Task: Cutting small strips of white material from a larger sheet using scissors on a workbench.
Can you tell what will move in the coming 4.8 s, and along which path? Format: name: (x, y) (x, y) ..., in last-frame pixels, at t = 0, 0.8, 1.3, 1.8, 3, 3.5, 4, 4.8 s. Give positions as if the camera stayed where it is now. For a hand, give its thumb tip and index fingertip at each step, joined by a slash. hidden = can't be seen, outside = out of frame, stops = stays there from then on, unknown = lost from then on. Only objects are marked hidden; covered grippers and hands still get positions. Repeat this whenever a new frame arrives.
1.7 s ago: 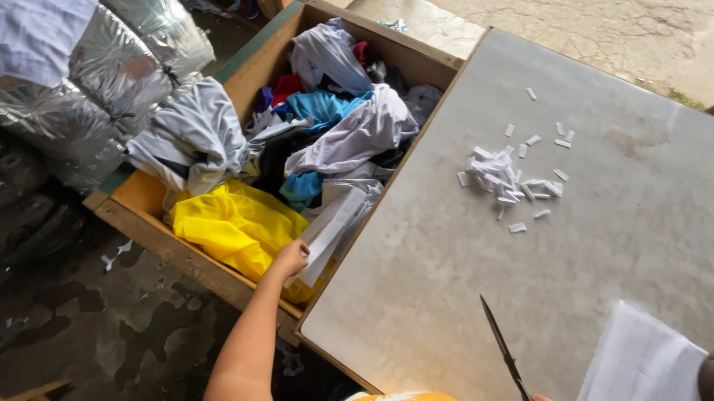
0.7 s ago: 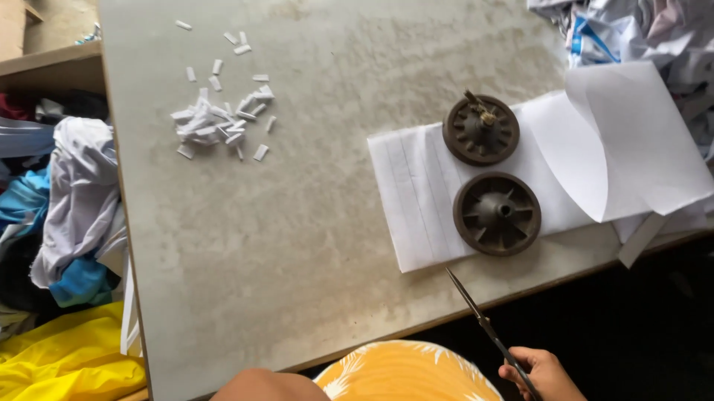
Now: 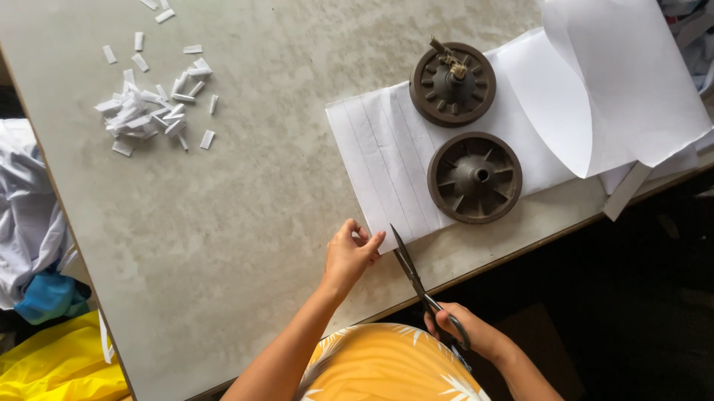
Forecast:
large black scissors: (418, 285) (411, 287) (408, 286) (408, 286) (407, 282) (408, 279) (403, 266) (402, 259)
left hand: (382, 236)/(363, 243) (381, 243)/(368, 242) (380, 244)/(369, 243) (380, 243)/(371, 244) (372, 232)/(370, 225) (372, 232)/(371, 225) (374, 233)/(372, 225) (363, 201)/(362, 192)
right hand: (443, 315)/(434, 335) (417, 315)/(422, 331) (411, 319)/(420, 331) (410, 320)/(419, 333) (409, 316)/(417, 331) (409, 311)/(418, 329) (401, 294)/(417, 314) (398, 283)/(415, 302)

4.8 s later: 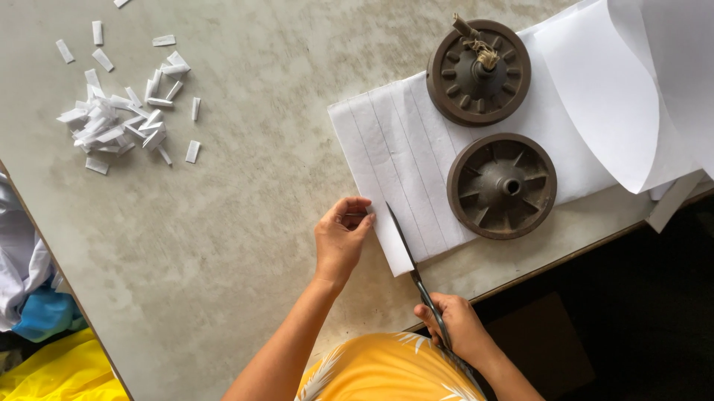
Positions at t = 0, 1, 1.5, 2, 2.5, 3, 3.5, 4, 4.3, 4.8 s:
large black scissors: (416, 276) (413, 270) (407, 252) (399, 233) (398, 223) (396, 210) (396, 212) (391, 197) (385, 184) (384, 178)
long white strip: (371, 189) (371, 193) (370, 193) (371, 197) (374, 198) (375, 198) (379, 202) (375, 201) stops
left hand: (372, 217)/(371, 206) (362, 188)/(359, 173) (361, 187)/(360, 172) (361, 188)/(360, 172) (351, 156)/(349, 142) (352, 155)/(350, 141) (347, 133)/(344, 120) stops
right hand: (413, 305)/(431, 323) (402, 287)/(427, 304) (398, 270)/(417, 291) (391, 254)/(415, 275) (388, 245)/(416, 265) (385, 231)/(416, 247) (389, 234)/(410, 253) (382, 222)/(412, 241) (376, 209)/(407, 226) (375, 204)/(404, 218)

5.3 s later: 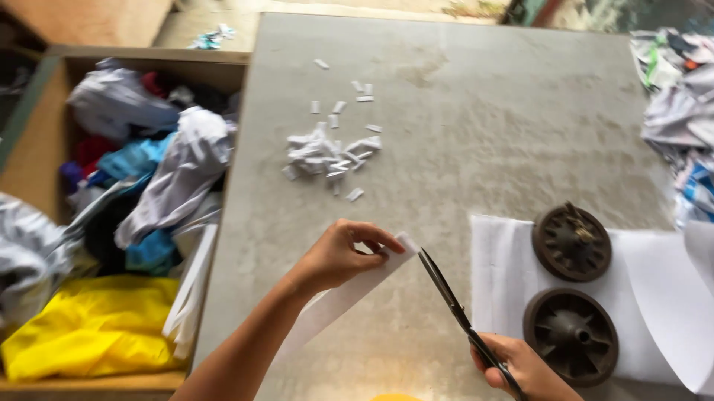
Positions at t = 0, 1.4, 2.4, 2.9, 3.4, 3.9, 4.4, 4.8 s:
large black scissors: (460, 314) (372, 228) (419, 138) (465, 198) (368, 324) (349, 315) (360, 309) (409, 315)
long white strip: (340, 299) (257, 205) (307, 285) (245, 278) (234, 261) (217, 261) (208, 235) (162, 299)
left hand: (379, 257)/(401, 251) (308, 191)/(328, 186) (298, 316)/(309, 314) (266, 315)/(283, 298) (266, 309)/(287, 284) (258, 308)/(282, 284) (248, 301)/(259, 271) (184, 327)/(196, 303)
right hand: (491, 369)/(489, 369) (378, 258)/(401, 267) (405, 202)/(408, 195) (448, 252)/(453, 264) (401, 387)/(417, 366) (374, 375)/(405, 353) (398, 355)/(412, 350) (430, 352)/(452, 353)

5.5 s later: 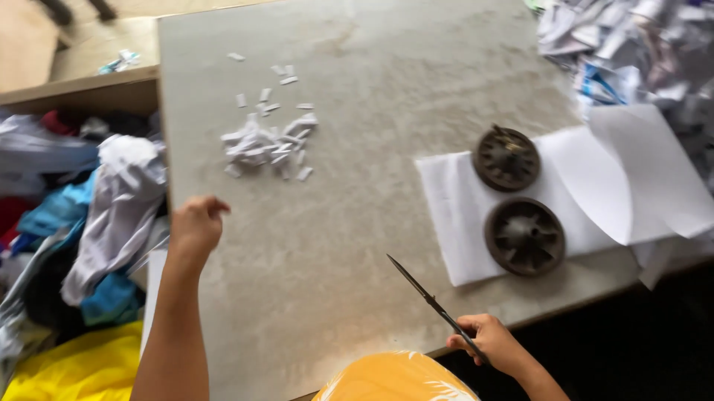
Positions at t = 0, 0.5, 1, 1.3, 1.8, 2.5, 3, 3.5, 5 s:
large black scissors: (433, 303) (508, 350) (484, 325) (482, 327) (473, 329) (472, 327) (471, 327) (469, 327) (469, 316)
left hand: (211, 216)/(226, 212) (422, 256)/(413, 250) (454, 279)/(440, 279) (457, 283)/(447, 278) (455, 283)/(447, 279) (457, 282)/(449, 279) (452, 278)/(446, 274) stops
right hand: (443, 341)/(472, 342) (524, 392)/outside (514, 355)/(496, 376) (507, 359)/(494, 377) (478, 359)/(487, 375) (478, 358)/(486, 374) (478, 359)/(483, 377) (480, 360)/(481, 378) (476, 344)/(481, 366)

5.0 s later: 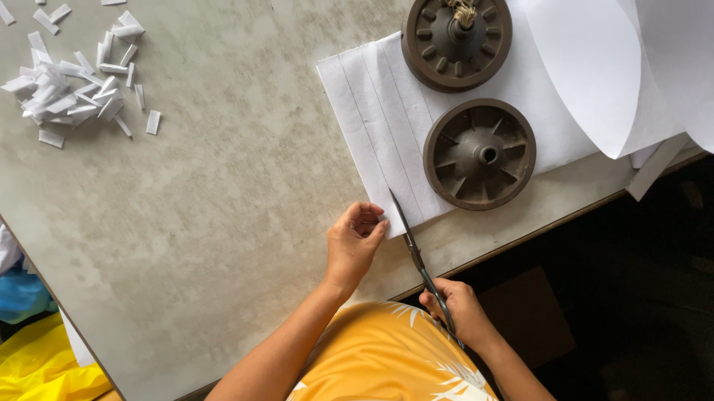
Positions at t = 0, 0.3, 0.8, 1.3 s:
left hand: (386, 222)/(382, 217) (384, 208)/(373, 200) (371, 193)/(370, 185) (371, 193)/(370, 183)

